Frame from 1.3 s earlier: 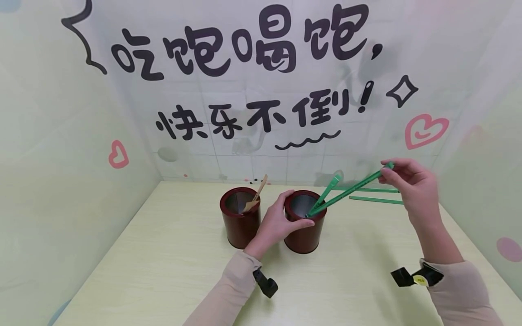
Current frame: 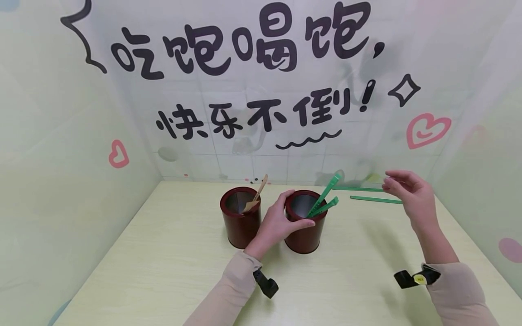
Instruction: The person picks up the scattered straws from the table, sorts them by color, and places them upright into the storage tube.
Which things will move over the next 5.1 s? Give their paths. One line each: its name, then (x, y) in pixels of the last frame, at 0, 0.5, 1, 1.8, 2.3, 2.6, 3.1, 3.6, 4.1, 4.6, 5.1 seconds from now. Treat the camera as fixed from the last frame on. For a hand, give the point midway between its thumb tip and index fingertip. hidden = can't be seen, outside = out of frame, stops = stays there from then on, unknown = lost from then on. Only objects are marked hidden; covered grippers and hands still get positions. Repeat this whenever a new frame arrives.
green wrapped straw: (383, 200) (383, 200) (383, 200) (383, 200) (383, 200) (383, 200) (384, 200) (383, 202) (388, 186) (400, 166) (394, 165)
right hand: (378, 177) (385, 181) (392, 186) (407, 193) (423, 196) (422, 197) (404, 200) (400, 207) (406, 187) (423, 168) (423, 160)

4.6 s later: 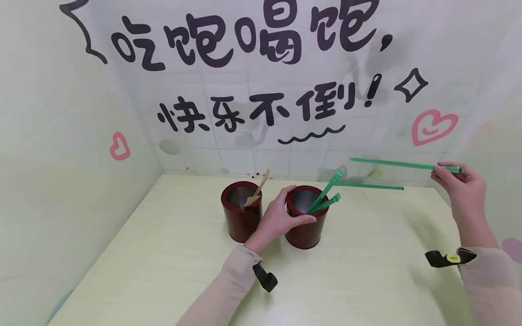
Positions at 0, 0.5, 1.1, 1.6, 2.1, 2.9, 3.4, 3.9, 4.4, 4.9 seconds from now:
green wrapped straw: (405, 164) (399, 162) (372, 178) (351, 187) (325, 200) stops
right hand: (428, 166) (429, 157) (397, 166) (370, 171) (370, 174) (379, 176) (388, 178) (398, 184) (383, 192) (384, 196)

